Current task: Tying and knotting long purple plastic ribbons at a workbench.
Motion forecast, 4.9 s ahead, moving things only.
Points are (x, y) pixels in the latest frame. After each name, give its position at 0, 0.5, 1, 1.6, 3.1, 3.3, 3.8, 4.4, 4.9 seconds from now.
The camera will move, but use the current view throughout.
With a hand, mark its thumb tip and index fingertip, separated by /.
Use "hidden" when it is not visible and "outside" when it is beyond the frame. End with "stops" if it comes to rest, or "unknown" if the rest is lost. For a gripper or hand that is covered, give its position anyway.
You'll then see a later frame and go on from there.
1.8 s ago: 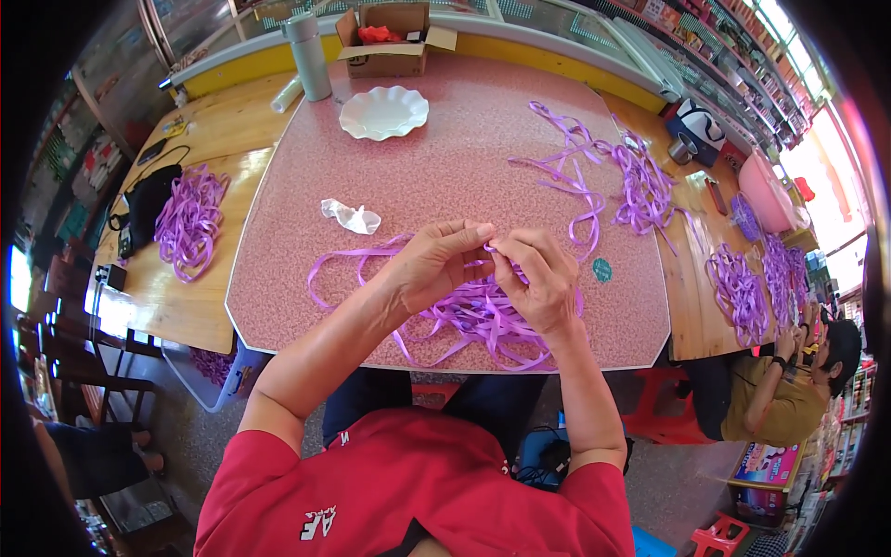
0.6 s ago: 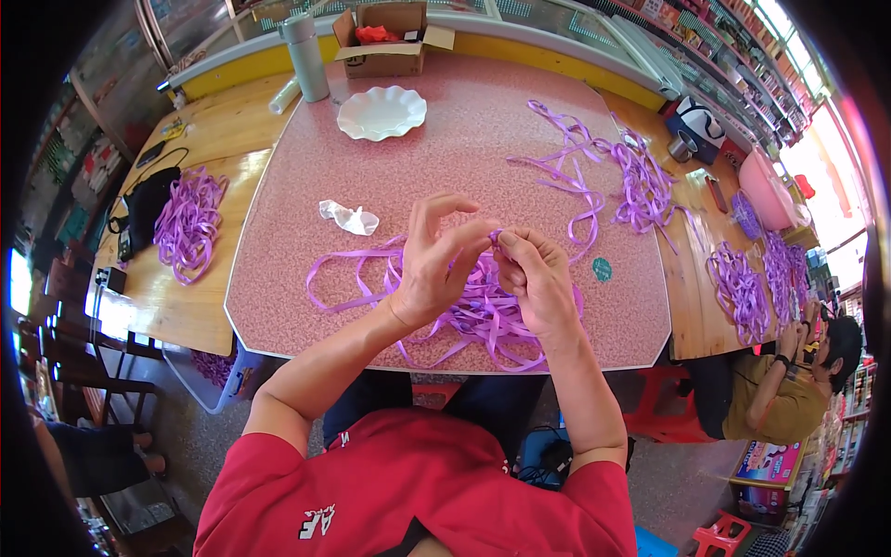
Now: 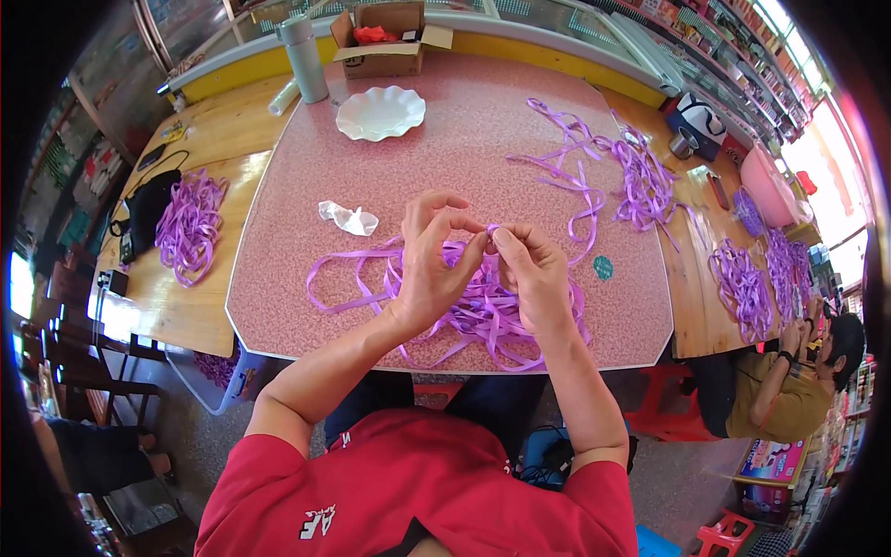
long purple ribbon: (491, 231) (492, 231) (492, 233) (492, 230) (501, 248) (502, 249) (504, 251) stops
left hand: (480, 239)/(474, 229) (483, 238)/(482, 231) (485, 239)/(483, 230) (481, 235)/(479, 222) (496, 252)/(491, 251) (499, 253)/(494, 251) (497, 252)/(497, 252) (503, 256)/(503, 255) (499, 250)/(508, 255)
right hand: (501, 237)/(492, 240) (499, 235)/(494, 233) (500, 238)/(501, 227) (508, 231)/(499, 235) (510, 255)/(511, 247) (510, 256)/(510, 246) (509, 257)/(508, 250) (514, 259)/(512, 254) (518, 265)/(517, 254)

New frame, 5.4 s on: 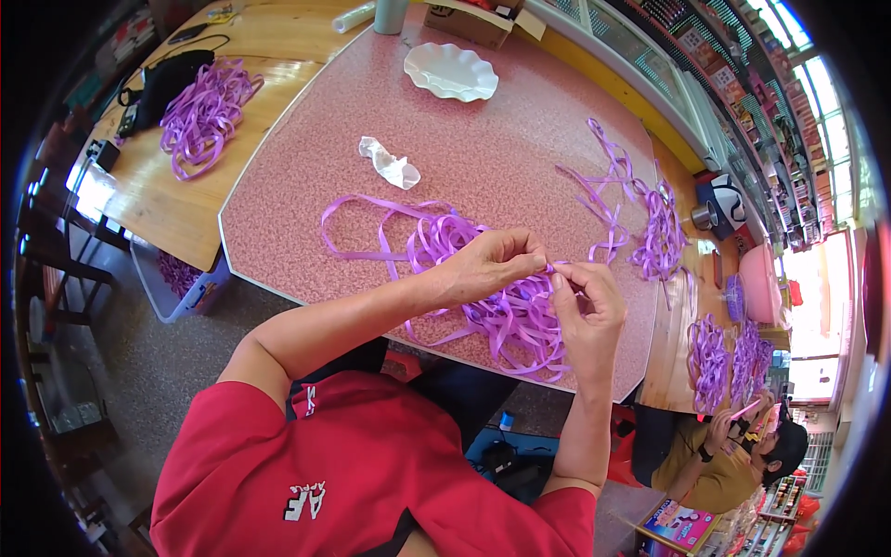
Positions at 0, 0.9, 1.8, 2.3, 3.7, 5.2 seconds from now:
long purple ribbon: (550, 269) (545, 272) (482, 303) (641, 281) (523, 257) (530, 262)
left hand: (545, 259)/(543, 267) (538, 267)/(540, 271) (461, 302)/(468, 297) (589, 270)/(603, 252) (505, 249)/(501, 251) (520, 266)/(518, 253)
right hand: (559, 278)/(558, 269) (554, 279)/(553, 276) (501, 309)/(504, 309) (752, 327)/(742, 309) (539, 274)/(536, 263) (533, 269)/(537, 262)

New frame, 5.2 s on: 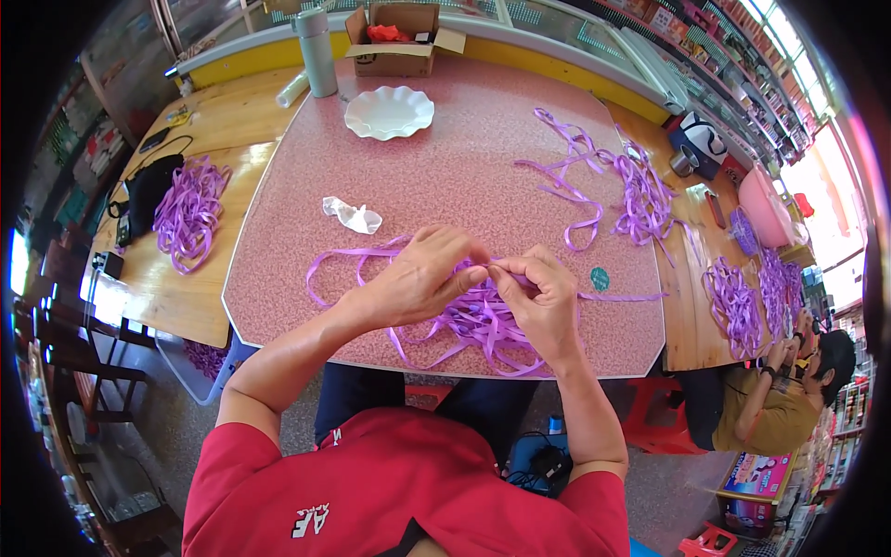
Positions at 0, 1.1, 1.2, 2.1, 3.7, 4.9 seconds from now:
long purple ribbon: (490, 266) (490, 249) (496, 255) (491, 258) (496, 250) (500, 250)
left hand: (481, 273)/(477, 261) (481, 263)/(476, 254) (486, 272)/(484, 261) (479, 262)/(481, 261) (487, 257)/(487, 258) (494, 257)/(491, 247)
right hand: (496, 272)/(497, 264) (495, 260)/(494, 257) (502, 261)/(497, 264) (502, 264)/(501, 257) (500, 253)/(500, 253) (514, 246)/(509, 254)

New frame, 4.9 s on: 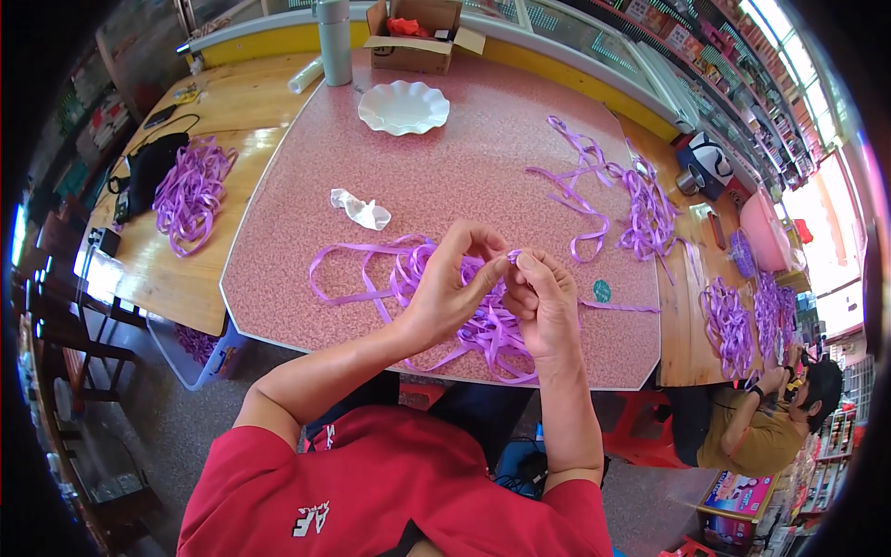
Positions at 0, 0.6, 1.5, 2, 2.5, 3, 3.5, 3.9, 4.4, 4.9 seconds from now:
long purple ribbon: (512, 258) (512, 262) (510, 267) (508, 272) (514, 281) (451, 318) (575, 298) (589, 279) (558, 303) (531, 330)
left hand: (506, 265)/(503, 254) (501, 270)/(497, 256) (496, 274)/(495, 263) (497, 277)/(495, 268) (501, 294)/(516, 261) (433, 319)/(444, 306) (479, 547)/outside outside (561, 328)/(558, 282) (522, 325)/(512, 340)
right hand: (527, 255)/(521, 263) (523, 264)/(517, 258) (519, 273)/(518, 266) (515, 278)/(516, 267) (523, 285)/(526, 282) (470, 317)/(476, 315) (584, 298)/(585, 290) (598, 289)/(601, 277) (569, 310)/(571, 292) (544, 338)/(549, 329)

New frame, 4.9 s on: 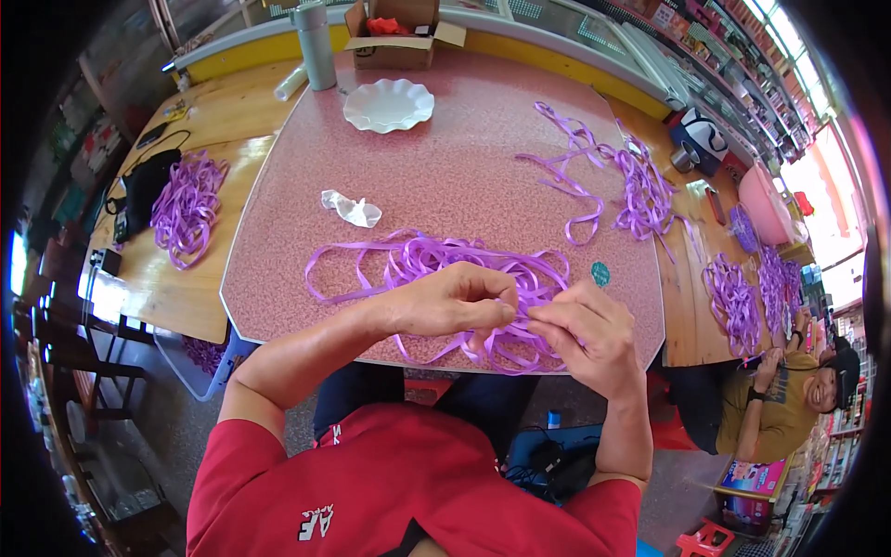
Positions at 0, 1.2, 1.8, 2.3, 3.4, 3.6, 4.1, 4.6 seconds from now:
long purple ribbon: (523, 315) (486, 249) (532, 273) (518, 234) (500, 265) (506, 267) (511, 265) (502, 269)
left hand: (515, 311)/(506, 326) (333, 200)/(336, 180) (518, 258)/(559, 260) (343, 156)/(366, 151) (509, 279)/(510, 265) (503, 275)/(512, 271) (495, 269)/(504, 261) (495, 277)/(501, 265)
right hand: (538, 323)/(541, 313) (605, 286)/(605, 271) (555, 295)/(568, 288) (692, 333)/(685, 319) (507, 264)/(513, 255) (512, 261)/(517, 254) (521, 274)/(529, 252) (511, 275)/(509, 259)

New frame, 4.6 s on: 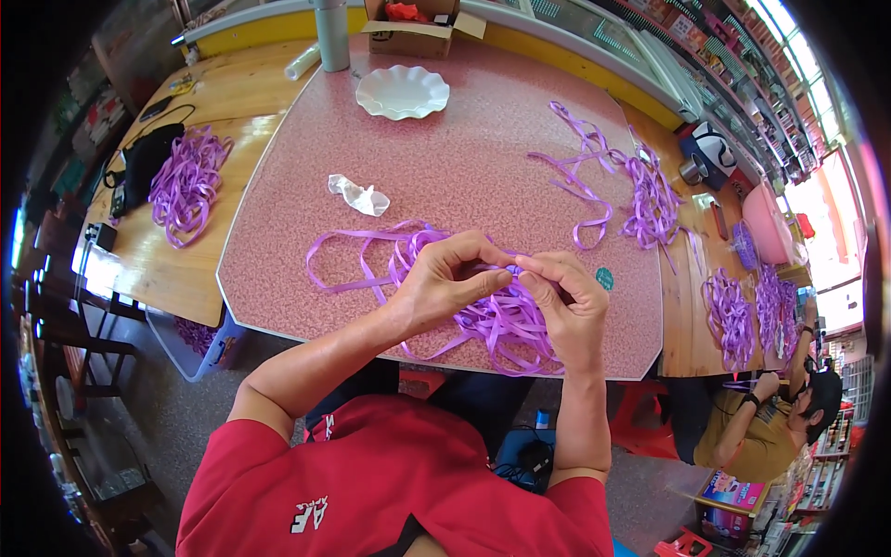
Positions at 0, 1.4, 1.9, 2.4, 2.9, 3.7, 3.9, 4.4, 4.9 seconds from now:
long purple ribbon: (514, 270) (502, 268) (520, 277) (515, 283) (508, 300) (502, 311) (502, 297) (585, 248) (599, 220)
left hand: (506, 278)/(513, 266) (497, 279)/(496, 267) (511, 282)/(515, 271) (510, 298)/(503, 286) (508, 310)/(504, 297) (507, 300)/(503, 304) (494, 280)/(508, 298) (495, 296)/(514, 269) (464, 555)/outside
right hand: (523, 277)/(522, 261) (511, 271)/(508, 261) (526, 285)/(528, 267) (524, 291)/(524, 277) (512, 310)/(517, 294) (502, 307)/(510, 296) (507, 299)/(509, 283) (608, 241)/(600, 232) (602, 213)/(613, 224)

